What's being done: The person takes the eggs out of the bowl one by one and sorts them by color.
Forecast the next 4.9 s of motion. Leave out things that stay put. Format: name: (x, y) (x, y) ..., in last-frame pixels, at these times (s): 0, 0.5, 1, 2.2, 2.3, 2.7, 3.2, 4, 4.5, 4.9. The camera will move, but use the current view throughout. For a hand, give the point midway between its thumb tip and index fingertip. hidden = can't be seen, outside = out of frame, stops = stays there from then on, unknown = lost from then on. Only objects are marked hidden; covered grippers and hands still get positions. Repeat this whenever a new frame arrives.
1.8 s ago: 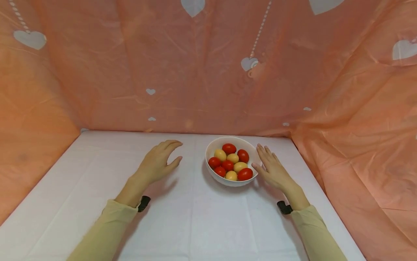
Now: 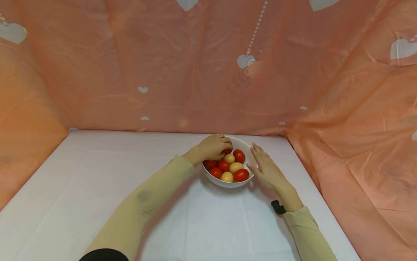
red egg: (227, 151) (227, 150) (225, 146) (170, 142) (165, 144) (145, 149) (118, 157) (103, 161) stops
left hand: (226, 152) (225, 153) (226, 148) (171, 143) (166, 145) (146, 149) (119, 157) (104, 158) stops

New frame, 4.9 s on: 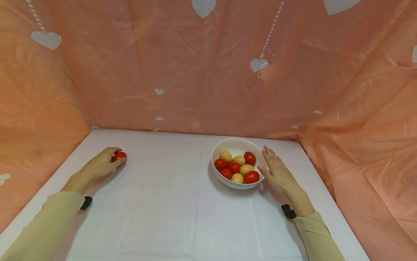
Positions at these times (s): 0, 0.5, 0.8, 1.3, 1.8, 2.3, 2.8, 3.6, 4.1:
left hand: (120, 155) (119, 155) (122, 151) (140, 140) (175, 139) (211, 143) (234, 152) (248, 156) (251, 159)

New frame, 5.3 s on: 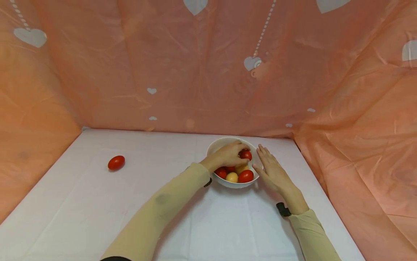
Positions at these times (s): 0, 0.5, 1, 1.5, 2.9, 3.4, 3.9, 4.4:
red egg: (246, 155) (240, 150) (223, 147) (206, 148) (146, 162) (136, 165) (131, 165) (128, 165)
left hand: (246, 156) (241, 151) (223, 148) (206, 150) (146, 164) (135, 167) (129, 167) (126, 166)

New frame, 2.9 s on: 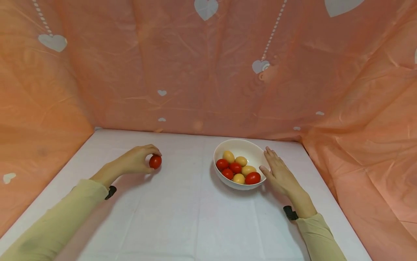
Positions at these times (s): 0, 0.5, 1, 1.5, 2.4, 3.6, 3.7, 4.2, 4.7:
red egg: (155, 162) (145, 164) (141, 165) stops
left hand: (155, 164) (144, 166) (139, 166) (136, 166) (146, 161) (204, 151) (209, 150) (235, 158) (237, 168)

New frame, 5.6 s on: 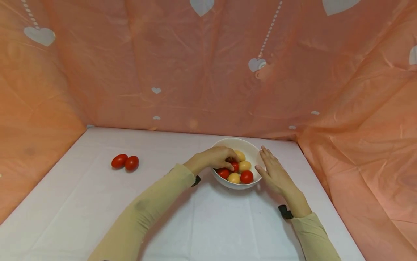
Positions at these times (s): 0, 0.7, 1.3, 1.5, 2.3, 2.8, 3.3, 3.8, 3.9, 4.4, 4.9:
red egg: (235, 167) (235, 158) (219, 150) (207, 149) (176, 152) (159, 155) (150, 159) (146, 164) stops
left hand: (234, 167) (234, 158) (217, 151) (207, 150) (174, 155) (159, 158) (150, 163) (145, 166) stops

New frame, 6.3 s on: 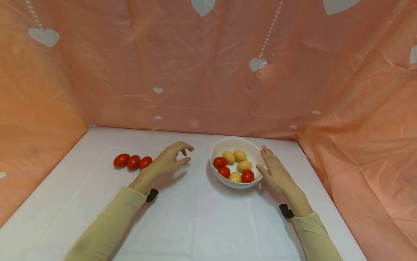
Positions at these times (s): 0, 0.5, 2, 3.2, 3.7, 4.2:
red egg: (224, 172) (224, 172) (226, 172) (230, 164) (229, 156) (218, 151)
left hand: (189, 155) (210, 152) (226, 173) (230, 166) (229, 157) (217, 152)

